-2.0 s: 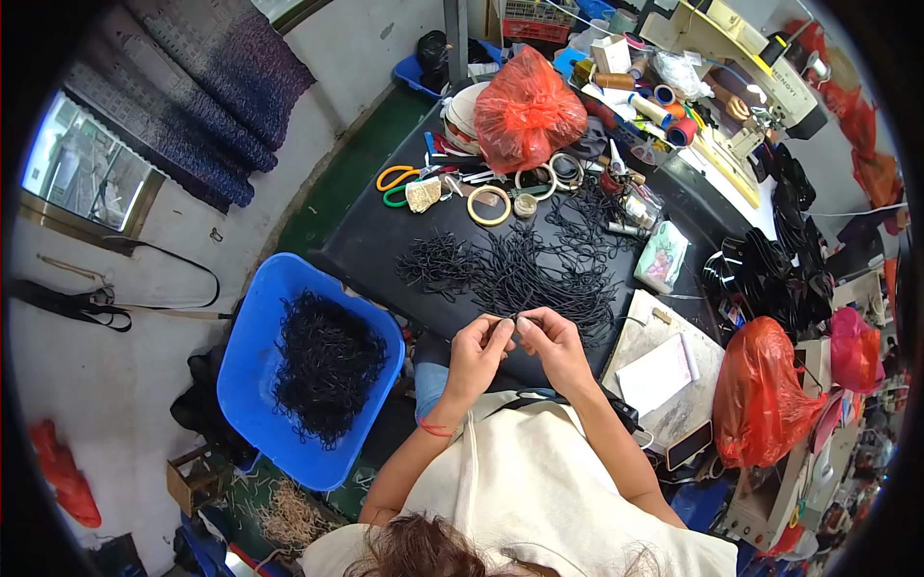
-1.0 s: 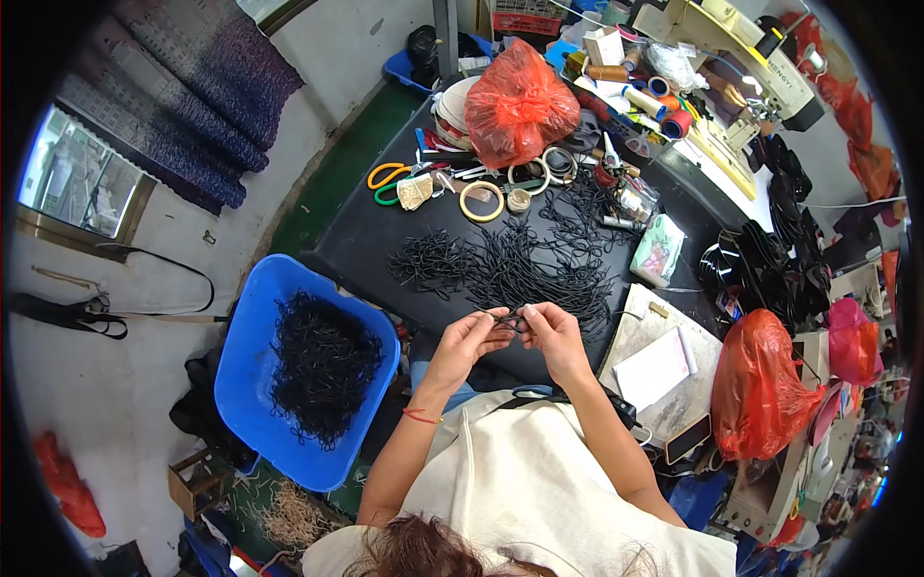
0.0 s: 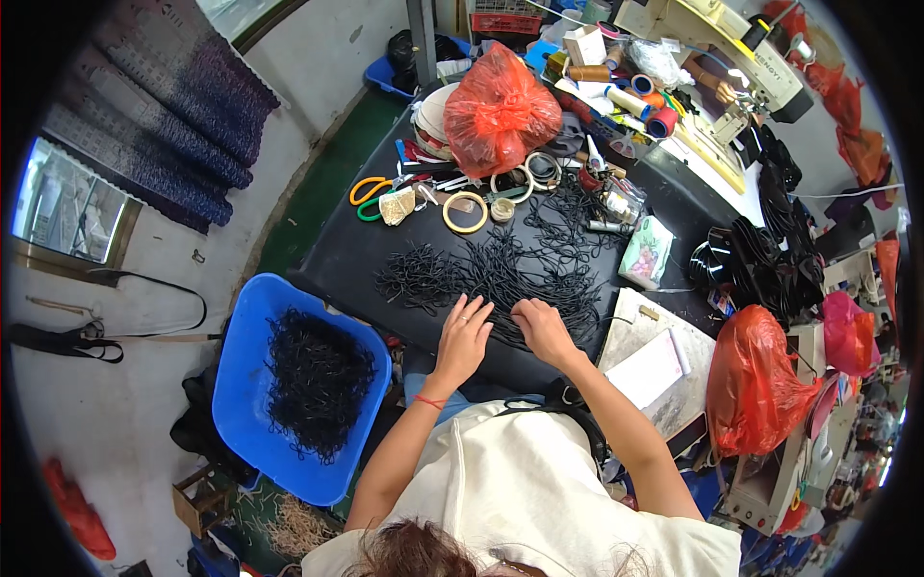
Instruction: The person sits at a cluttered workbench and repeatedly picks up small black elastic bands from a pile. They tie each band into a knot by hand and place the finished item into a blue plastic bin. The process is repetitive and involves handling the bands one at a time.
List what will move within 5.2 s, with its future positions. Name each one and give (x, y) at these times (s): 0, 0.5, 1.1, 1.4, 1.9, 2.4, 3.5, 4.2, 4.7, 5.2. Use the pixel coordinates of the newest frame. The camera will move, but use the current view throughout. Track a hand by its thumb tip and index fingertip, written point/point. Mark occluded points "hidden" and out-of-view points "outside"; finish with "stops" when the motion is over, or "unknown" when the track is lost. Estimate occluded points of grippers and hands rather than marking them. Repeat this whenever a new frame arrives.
black elastic cord: (513, 316) (513, 305) (494, 315) (491, 315) (494, 324) (502, 329) (475, 325) (483, 328) (481, 327) (495, 338)
left hand: (489, 325)/(490, 308) (495, 315)/(503, 314) (483, 313)/(491, 311) (484, 313)/(491, 311) (486, 321)/(494, 321) (484, 332)/(491, 316) (467, 326)/(472, 320) (475, 326)/(477, 320) (481, 329)/(480, 323) (490, 353)/(482, 328)
right hand: (517, 317)/(518, 315) (530, 293)/(533, 289) (508, 316)/(507, 308) (502, 323)/(498, 314) (504, 325)/(500, 316) (517, 326)/(515, 321) (496, 338)/(497, 324) (494, 337)/(491, 337) (484, 328)/(490, 337) (498, 315)/(502, 328)

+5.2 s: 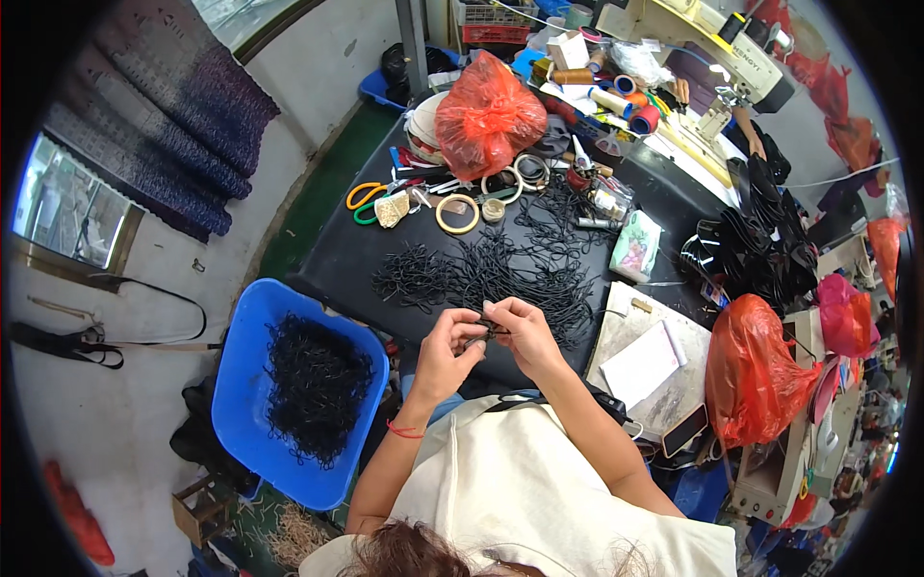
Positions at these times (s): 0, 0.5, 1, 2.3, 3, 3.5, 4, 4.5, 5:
black elastic cord: (487, 326) (488, 330) (492, 334) (482, 323) (492, 317) (493, 317) (474, 299) (480, 301) hidden
left hand: (483, 340)/(474, 317) (484, 336)/(481, 328) (495, 339)/(495, 335) (477, 318)/(491, 323) (481, 319)/(487, 313) (479, 323)/(485, 312) (463, 301)/(468, 294) (474, 303)/(476, 299) (424, 277)/(407, 260)
right hand: (489, 304)/(493, 317) (498, 304)/(495, 324) (502, 302)/(501, 319) (489, 300)/(478, 309) (490, 305)/(489, 315) (520, 290)/(497, 310) (490, 297)/(481, 302) (488, 311)/(481, 304) (509, 282)/(513, 280)

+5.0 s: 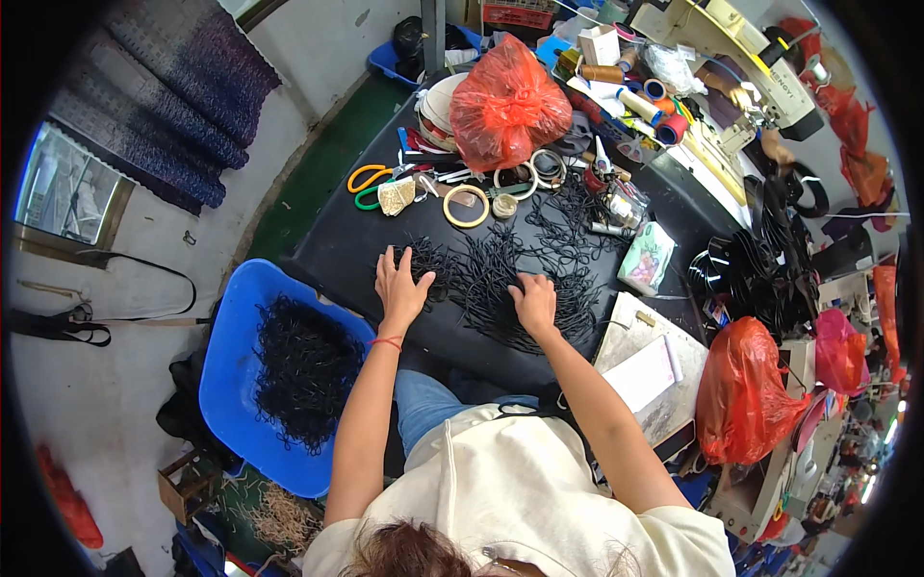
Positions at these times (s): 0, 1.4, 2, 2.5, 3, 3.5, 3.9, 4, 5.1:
black elastic cord: hidden (484, 309) (496, 328) (486, 323) (485, 320) (494, 344) (493, 346) (485, 350) (484, 341)
left hand: (428, 273)/(412, 253) (455, 294)/(464, 291) (484, 329)/(489, 326) (476, 322)/(483, 311) (480, 325)/(480, 316) (493, 361)/(484, 336) (497, 353)/(493, 344) (498, 353)/(499, 353) (488, 340)/(493, 342)
right hand: (515, 284)/(520, 281) (511, 317)/(509, 308) (518, 329)/(516, 321) (499, 340)/(491, 329) (492, 325)/(492, 323) (499, 317)/(500, 333) (506, 318)/(502, 336) (502, 325)/(500, 341) (504, 345)/(495, 336)

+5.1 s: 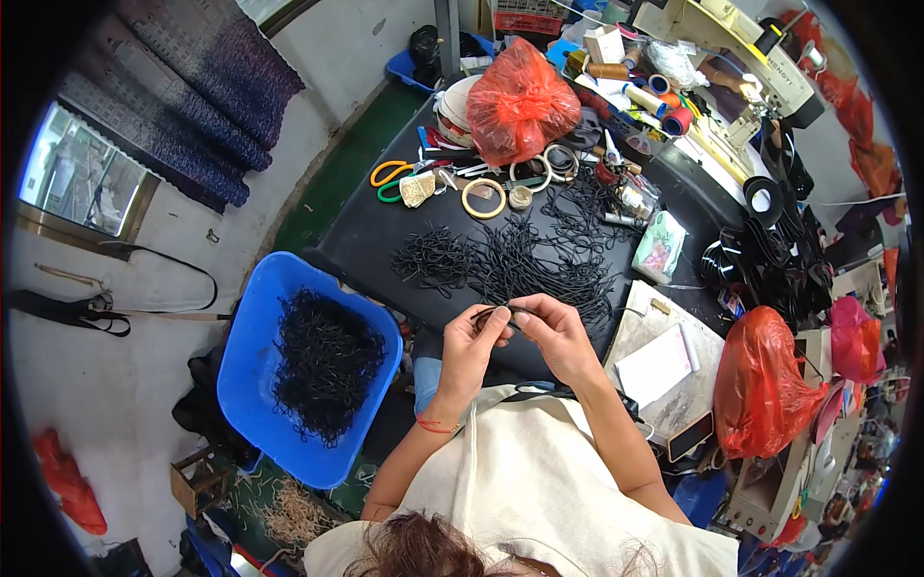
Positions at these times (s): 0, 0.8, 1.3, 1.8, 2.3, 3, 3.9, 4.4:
black elastic cord: (500, 313) (518, 306) (518, 316) (520, 317) (511, 306) (506, 329) hidden hidden
left hand: (503, 312)/(508, 315) (513, 318)/(512, 297) (511, 302)/(524, 306) (512, 313)/(523, 313) (507, 307)/(510, 308) (506, 335)/(511, 334) (463, 272)/(456, 256) (489, 323)/(493, 316)
right hand: (519, 316)/(510, 308) (539, 282)/(527, 302) (535, 282)/(525, 281) (534, 278)/(519, 293) (521, 302)/(519, 304) (519, 317)/(515, 327) (536, 276)/(536, 274) (532, 318)/(521, 301)

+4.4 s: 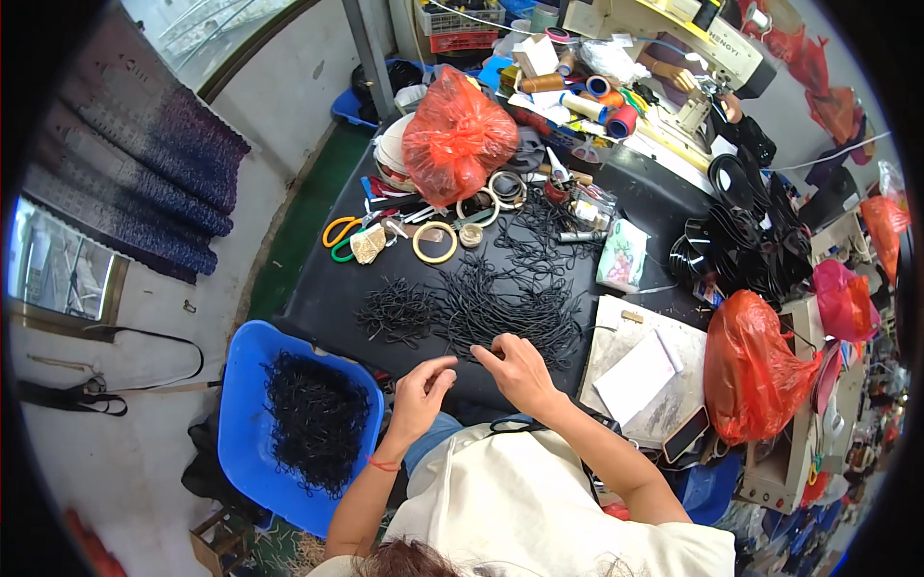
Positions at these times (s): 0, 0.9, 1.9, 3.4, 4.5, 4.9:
black elastic cord: (471, 359) (445, 363) (467, 395) (453, 390) (465, 389) (471, 385)
left hand: (451, 375)/(455, 366) (447, 369)/(449, 361) (461, 401)/(466, 394) (460, 398)/(444, 378) (465, 397)/(475, 393) (470, 394)/(472, 387)
right hand: (493, 363)/(479, 350) (459, 369)/(457, 361) (471, 378)/(464, 374) (456, 379)/(459, 375) (464, 364)/(470, 379) (468, 358)/(476, 377)

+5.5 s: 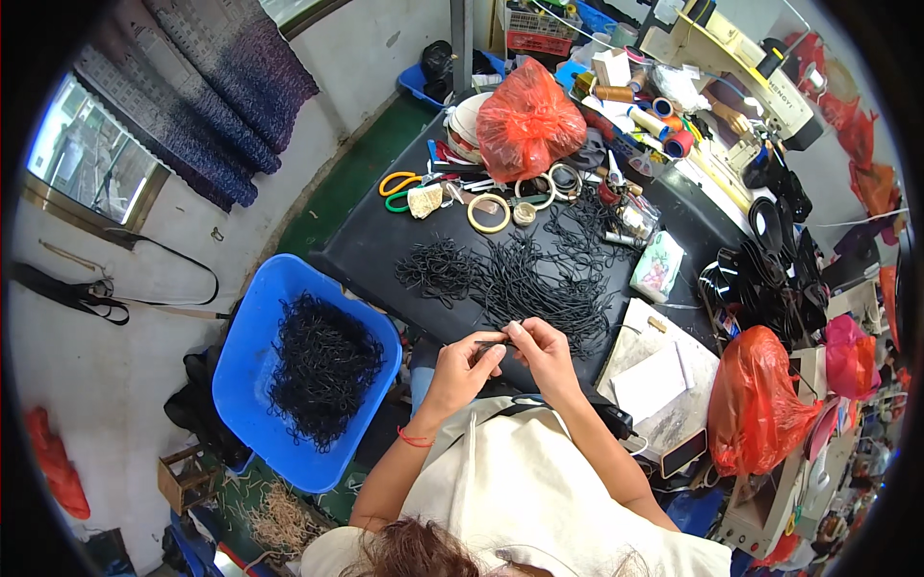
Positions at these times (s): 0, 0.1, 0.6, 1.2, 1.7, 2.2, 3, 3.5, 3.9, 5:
black elastic cord: (500, 342) (501, 344) (496, 331) (494, 324) (497, 326) hidden hidden hidden hidden hidden
left hand: (501, 348)/(505, 338) (504, 352)/(507, 342) (492, 335)/(497, 332) (487, 328)/(491, 325) (492, 320)/(492, 317) (472, 304)/(467, 287) (501, 309)/(509, 306) (491, 305)/(499, 304) (500, 325)/(503, 328) (490, 319)/(495, 312)
right hand: (511, 328)/(509, 337) (512, 328)/(514, 337) (513, 332)/(510, 335) (502, 330)/(496, 329) (514, 331)/(510, 330) (512, 309)/(518, 308) (525, 299)/(523, 290) (514, 318)/(514, 308) (514, 321)/(514, 310) (508, 328)/(501, 326)

